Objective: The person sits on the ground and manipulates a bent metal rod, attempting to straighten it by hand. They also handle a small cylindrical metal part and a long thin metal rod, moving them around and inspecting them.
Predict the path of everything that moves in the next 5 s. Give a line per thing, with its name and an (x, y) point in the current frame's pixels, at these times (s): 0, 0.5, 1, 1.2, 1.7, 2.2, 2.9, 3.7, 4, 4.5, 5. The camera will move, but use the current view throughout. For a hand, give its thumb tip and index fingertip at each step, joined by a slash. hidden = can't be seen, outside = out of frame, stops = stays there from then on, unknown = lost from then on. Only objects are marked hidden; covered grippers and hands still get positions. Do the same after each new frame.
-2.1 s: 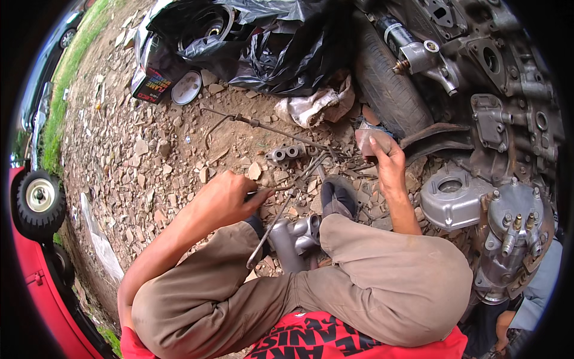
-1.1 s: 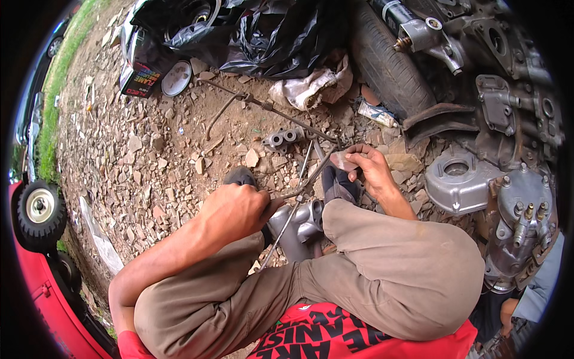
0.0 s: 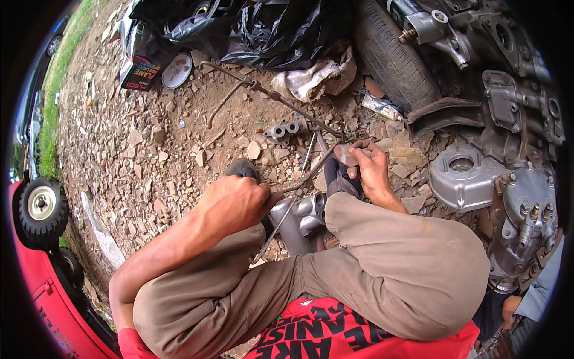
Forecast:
small piece of sandpaper: (346, 154) (348, 152) (347, 153) (346, 156) (347, 155) (345, 161) (346, 154) (338, 164) (338, 162) (340, 163) (337, 168)
right hand: (352, 149)/(353, 147) (353, 148)/(353, 146) (354, 148)/(351, 144) (354, 151)/(349, 147) (354, 150)/(348, 149) (350, 155)/(342, 151) (349, 150)/(343, 147) (343, 157)/(337, 154) (346, 160)/(340, 148) (344, 160)/(340, 151) (340, 166)/(336, 156)

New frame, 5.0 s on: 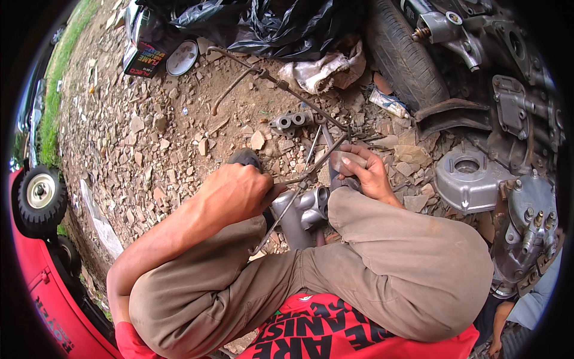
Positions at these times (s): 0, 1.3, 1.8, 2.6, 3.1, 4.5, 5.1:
small piece of sandpaper: (342, 162) (347, 147) (352, 141) (346, 146) (348, 143) hidden hidden
left hand: (280, 191)/(252, 193) (281, 192)/(253, 195) (281, 192)/(252, 195) (281, 192)/(254, 193) (280, 191)/(252, 192) (279, 179)/(251, 188) (275, 177)/(250, 186)
right hand: (345, 160)/(341, 149) (341, 141)/(343, 139) (345, 138)/(348, 139) (340, 140)/(345, 143) (344, 139)/(349, 144) (326, 176)/(321, 139) (324, 165)/(323, 128)

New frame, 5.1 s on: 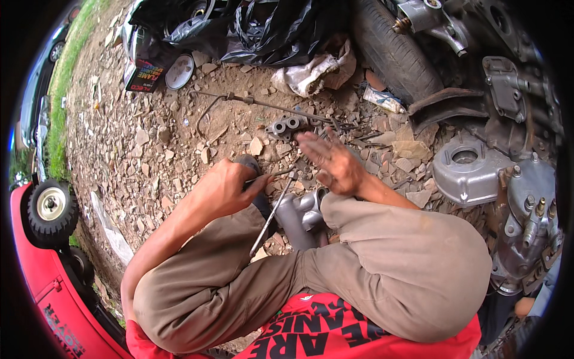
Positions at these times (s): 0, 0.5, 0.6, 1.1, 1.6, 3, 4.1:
bent metal rod assembly (branched pipes): (309, 117) (313, 115) (315, 114) (317, 115) (311, 115) (294, 107) (269, 130)
left hand: (269, 180)/(246, 189) (269, 179)/(246, 188) (271, 178)/(247, 186) (265, 179)/(239, 186) (266, 181)/(243, 186) (176, 101)/(185, 99) (189, 116)/(203, 107)
right hand: (318, 166)/(315, 130) (348, 127)/(353, 99) (337, 137)/(340, 104) (350, 132)/(351, 112) (325, 149)/(337, 123) (326, 119)/(328, 130) (320, 138)/(324, 143)

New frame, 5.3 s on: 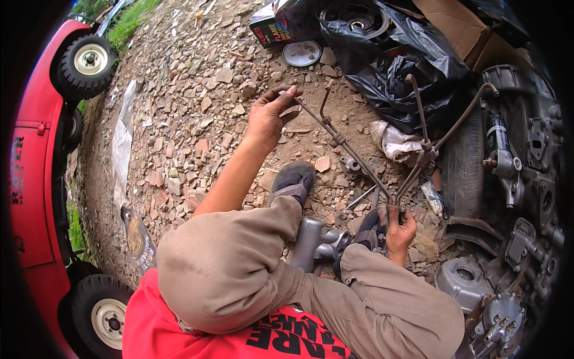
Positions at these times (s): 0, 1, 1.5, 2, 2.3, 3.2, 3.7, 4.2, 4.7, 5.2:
bent metal rod assembly (branched pipes): (370, 173) (370, 174) (368, 174) (367, 181) (371, 187) (373, 195) (401, 175) (409, 164) (413, 144) (408, 160)
left hand: (293, 90)/(293, 90) (328, 115)/(332, 117) (322, 108)/(321, 110) (311, 109)/(316, 107) (305, 104)/(317, 95) (317, 117)/(334, 106) (287, 100)/(294, 111) (323, 129)/(324, 113) (323, 138)/(330, 131) (343, 163)/(347, 135)
right hand: (392, 206)/(390, 211) (390, 205)/(392, 208) (388, 204)/(387, 209) (392, 207)/(390, 212) (394, 212)/(391, 216) (396, 209)/(393, 215) (423, 191)/(426, 195) (430, 181)/(440, 181) (435, 162)/(445, 160) (432, 175)/(443, 180)

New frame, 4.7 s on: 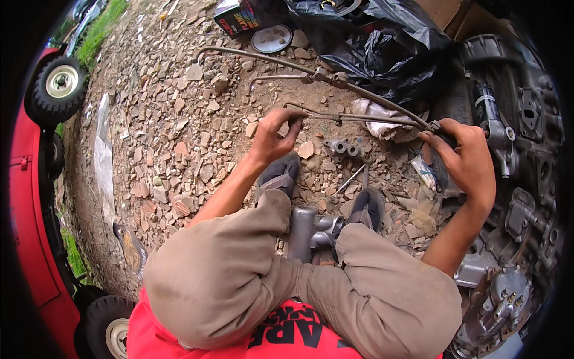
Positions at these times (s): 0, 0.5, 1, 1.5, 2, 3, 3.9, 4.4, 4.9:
bent metal rod assembly (branched pipes): (399, 120) (395, 137) (386, 151) (383, 159) (372, 170) (377, 159) (365, 162) stops
left hand: (302, 124)/(308, 116) (327, 147)/(327, 118) (308, 143)/(317, 126) (306, 118)/(303, 115) (300, 135)/(295, 135) (301, 136)/(295, 130) (299, 144)/(295, 139) stops
right hand: (425, 138)/(436, 134) (423, 151)/(434, 155) (410, 159)/(417, 167) (410, 170)/(410, 175) (400, 177)/(403, 184) (405, 164)/(409, 166) (324, 185)/(322, 160) (309, 195)/(314, 164) (308, 193)/(318, 160)

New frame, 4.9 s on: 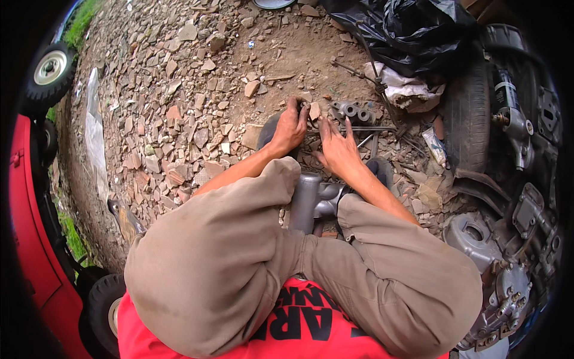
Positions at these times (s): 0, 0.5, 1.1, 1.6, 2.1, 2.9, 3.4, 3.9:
right hand: (312, 159)/(324, 123) (307, 150)/(327, 119) (300, 152)/(317, 121) (315, 148)/(320, 116) (332, 139)/(332, 120) (331, 126)/(324, 122) (329, 128)/(321, 123) (336, 120)/(325, 110)

